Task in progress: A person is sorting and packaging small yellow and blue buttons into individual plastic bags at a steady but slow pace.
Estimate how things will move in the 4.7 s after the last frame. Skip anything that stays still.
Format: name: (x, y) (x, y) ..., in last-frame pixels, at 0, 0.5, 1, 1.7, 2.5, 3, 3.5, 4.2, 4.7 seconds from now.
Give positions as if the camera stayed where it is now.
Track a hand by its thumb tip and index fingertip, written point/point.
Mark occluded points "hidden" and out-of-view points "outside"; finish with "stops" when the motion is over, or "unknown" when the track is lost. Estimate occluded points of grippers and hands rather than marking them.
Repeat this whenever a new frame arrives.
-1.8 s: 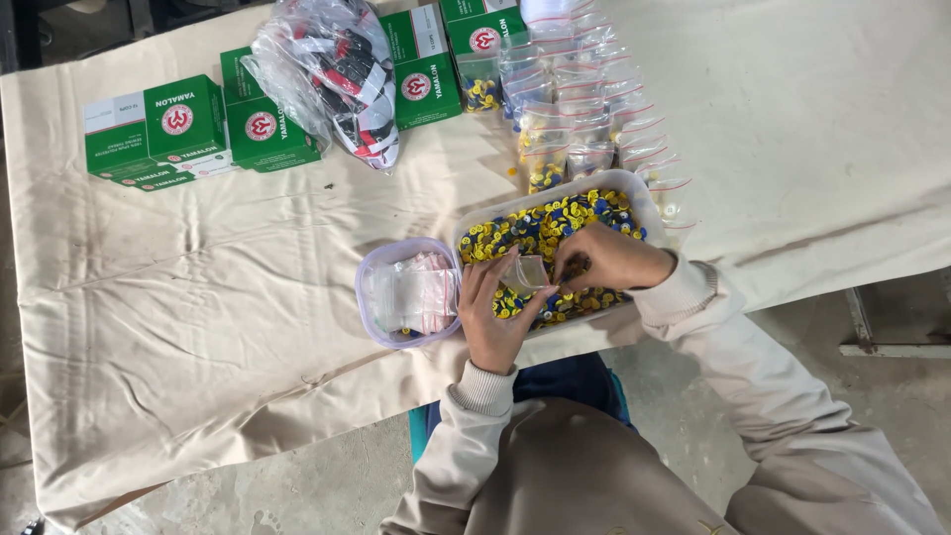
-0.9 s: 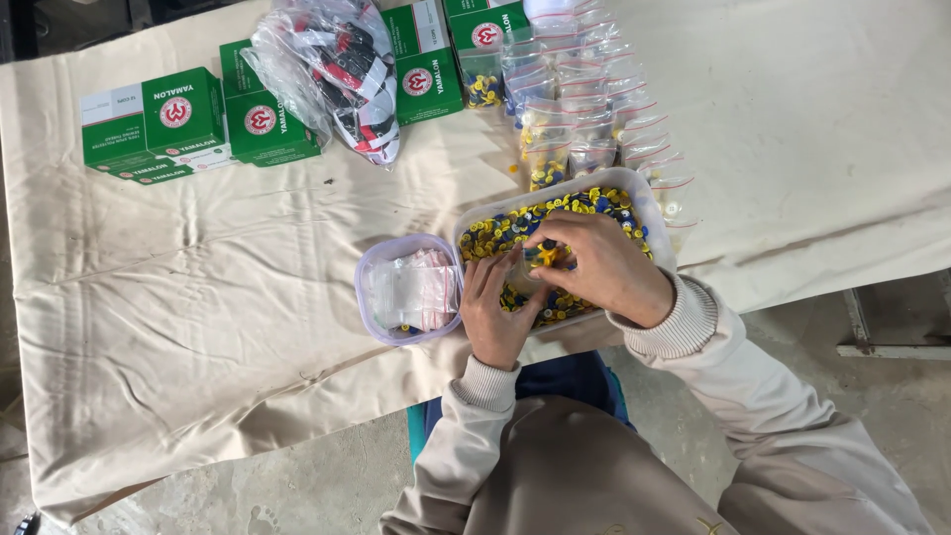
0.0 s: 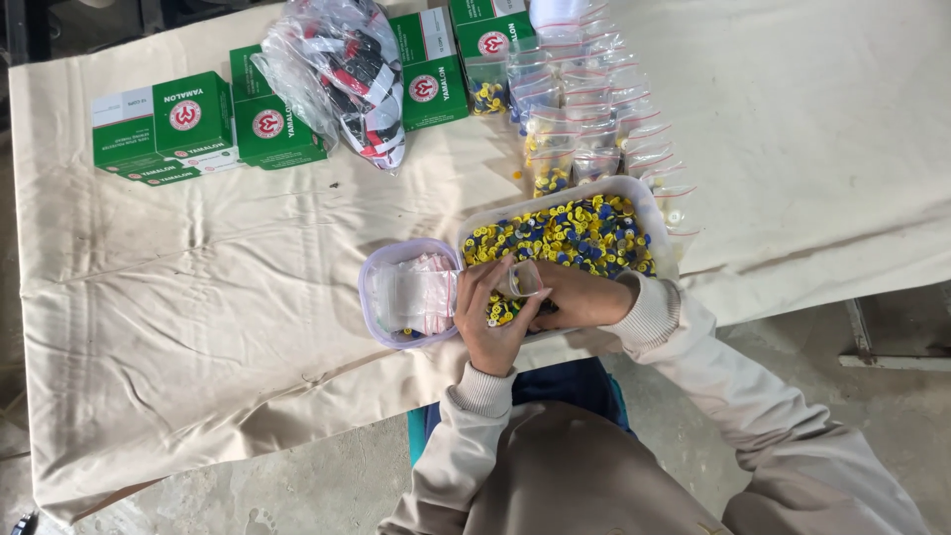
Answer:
small clear zip bag: (519, 279) (518, 277) (527, 274) (519, 275) (523, 275) (530, 277) (527, 280) (510, 272) (495, 124)
left hand: (544, 286)/(508, 254) (543, 284)/(504, 249) (551, 281)/(514, 249) (547, 278)/(512, 249) (547, 285)/(508, 248) (554, 285)/(518, 249) (554, 281)/(520, 253) (537, 259)/(539, 258) (453, 273)/(427, 236)
right hand: (519, 324)/(500, 285) (545, 313)/(536, 296) (540, 263)/(534, 249) (533, 259)/(524, 262) (546, 315)/(548, 304) (548, 259)/(541, 251) (535, 272)/(529, 266) (539, 253)/(530, 254) (504, 116)/(502, 109)

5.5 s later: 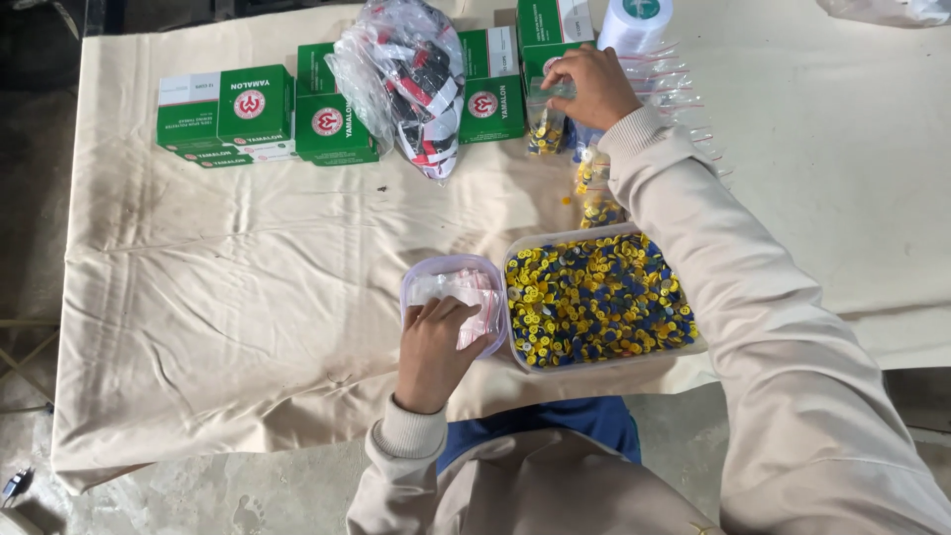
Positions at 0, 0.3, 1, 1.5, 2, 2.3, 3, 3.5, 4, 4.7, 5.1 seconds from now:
small clear zip bag: hidden (445, 289) (542, 365) (579, 309) (546, 328) (565, 325) (574, 309) (574, 316) (572, 308) (567, 312) (575, 308)
left hand: (494, 337)/(477, 310) (481, 321)/(483, 313) (545, 368)/(531, 363) (562, 349)/(559, 348) (589, 351)/(576, 360) (522, 329)/(512, 320) (581, 311)/(578, 287) (592, 322)/(574, 287) (597, 318)/(568, 279) stops
right hand: (544, 106)/(545, 90) (560, 97)/(563, 79) (562, 367)/(556, 368) (561, 357)/(561, 354) (575, 329)/(570, 324) (592, 333)/(594, 323) (611, 309)/(608, 298) (591, 348)/(587, 327) (616, 309)/(609, 295) (582, 305)/(575, 284) (603, 292)/(597, 283)

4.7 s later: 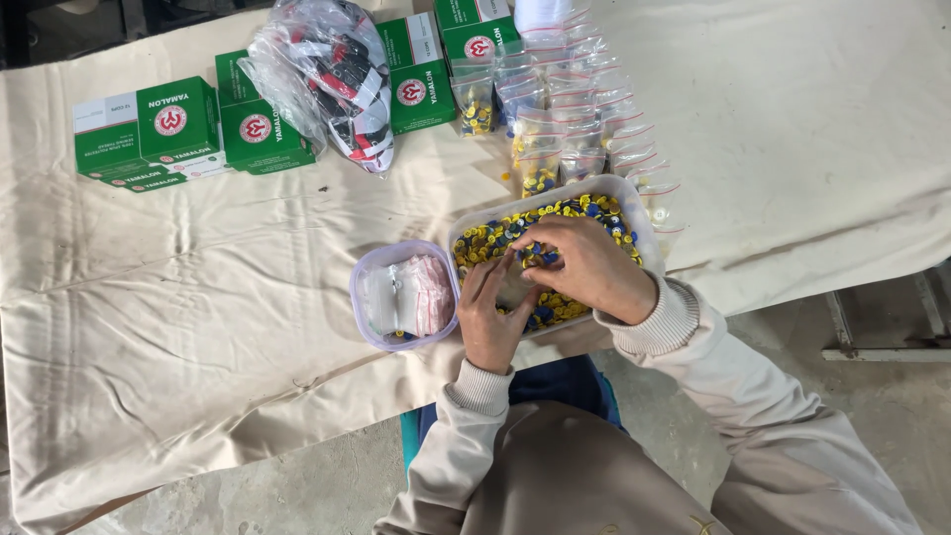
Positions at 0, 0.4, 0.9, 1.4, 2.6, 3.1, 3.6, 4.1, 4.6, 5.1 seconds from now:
left hand: (537, 277)/(512, 252) (538, 278)/(509, 244) (541, 281)/(508, 248) (540, 281)/(502, 245) (534, 276)/(494, 241) (537, 276)/(491, 242) (537, 277)/(488, 240) (539, 279)/(492, 239) stops
right hand: (526, 270)/(515, 250) (541, 254)/(535, 246) (520, 322)/(504, 274) (541, 313)/(537, 300) (519, 271)/(510, 257) (546, 265)/(547, 264) (539, 312)/(530, 292) (556, 272)/(555, 260) (520, 272)/(517, 261) (528, 260)/(530, 259)

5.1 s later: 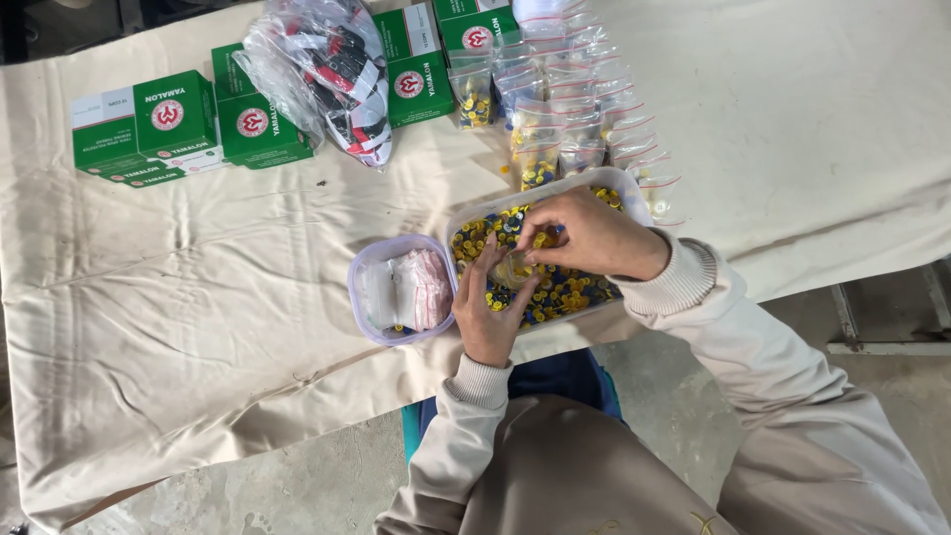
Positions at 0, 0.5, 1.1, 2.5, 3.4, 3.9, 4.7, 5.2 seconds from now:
small clear zip bag: (513, 270) (513, 271) (517, 267) (479, 99) (473, 106) stops
small clear zip bag: hidden hidden hidden (393, 273) (474, 295) (499, 309) (506, 307) (506, 292)
left hand: (536, 274)/(491, 237) (539, 267)/(484, 222) (546, 270)/(527, 263) (440, 318)/(427, 302) (499, 310)/(491, 311) (498, 316)/(494, 323) (459, 311)/(465, 300) (519, 302)/(522, 275)
right hand: (523, 255)/(525, 254) (541, 307)/(525, 265) (521, 251)/(515, 243) (484, 101)/(475, 89) (491, 348)/(486, 294) (531, 305)/(524, 298) (526, 317)/(529, 316) (518, 305)/(514, 296)

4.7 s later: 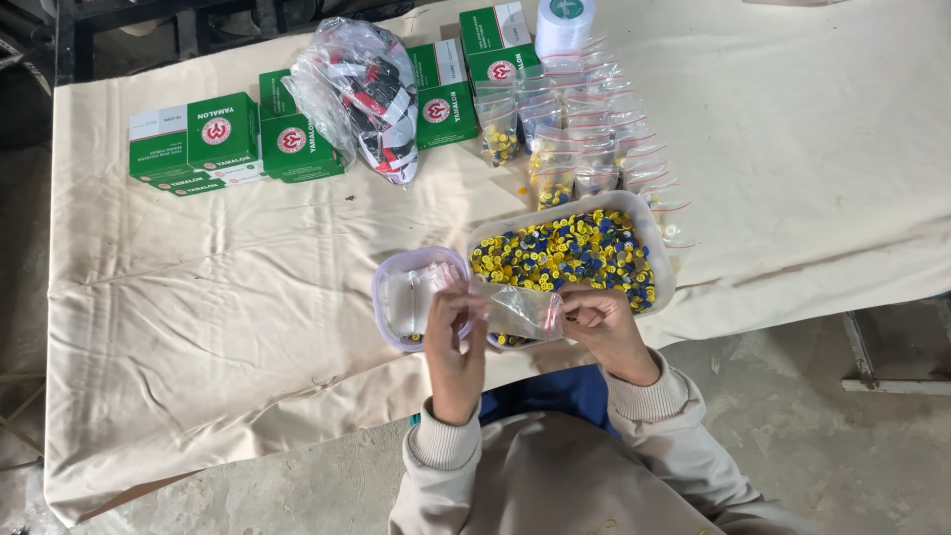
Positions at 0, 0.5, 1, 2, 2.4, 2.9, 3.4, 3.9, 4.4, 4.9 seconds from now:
small clear zip bag: (523, 312) (524, 298) (522, 295) (523, 282) (530, 282) (523, 280) (520, 267) (515, 268) (523, 273) (530, 274)
left hand: (478, 313)/(486, 303) (536, 308)/(540, 281) (538, 301)/(520, 280) (546, 289)/(510, 255) (553, 284)/(525, 259) (544, 278)/(522, 254) (536, 276)/(507, 243) (539, 278)/(504, 241) (539, 282)/(508, 249) (541, 278)/(519, 255)
right hand: (542, 323)/(544, 321) (535, 310)/(532, 301) (546, 292)/(540, 279) (565, 297)/(561, 287) (552, 273)/(544, 264) (540, 276)/(534, 261) (542, 250)/(540, 251) (528, 331)/(527, 308) (548, 318)/(546, 302) (549, 265)/(537, 253)

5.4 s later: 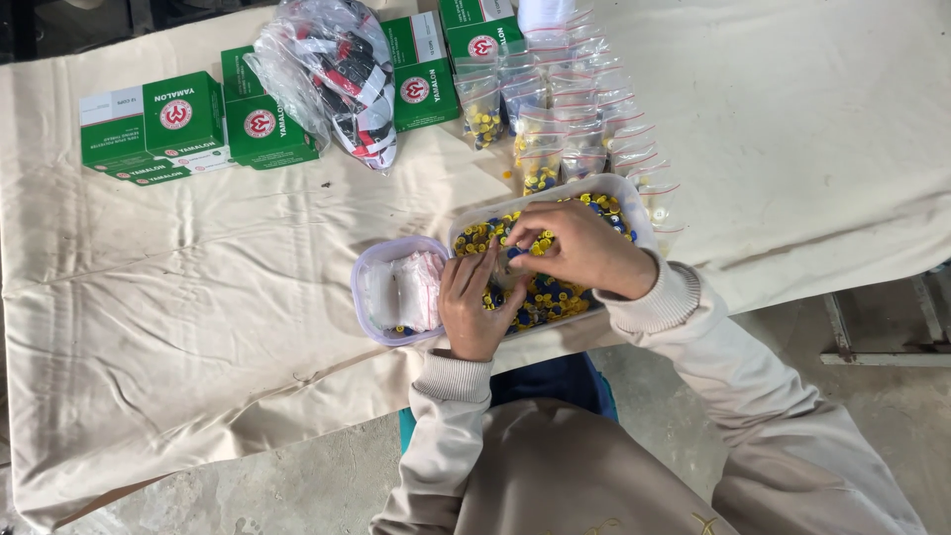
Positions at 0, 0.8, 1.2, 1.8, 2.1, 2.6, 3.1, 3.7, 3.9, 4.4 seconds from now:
right hand: (514, 259)/(511, 248) (513, 323)/(512, 294) (539, 306)/(532, 293) (520, 266)/(515, 250) (517, 263)/(513, 261) (536, 315)/(548, 298) (525, 318)/(526, 299) (537, 267)/(536, 255) (517, 273)/(511, 258) (519, 252)/(509, 251)

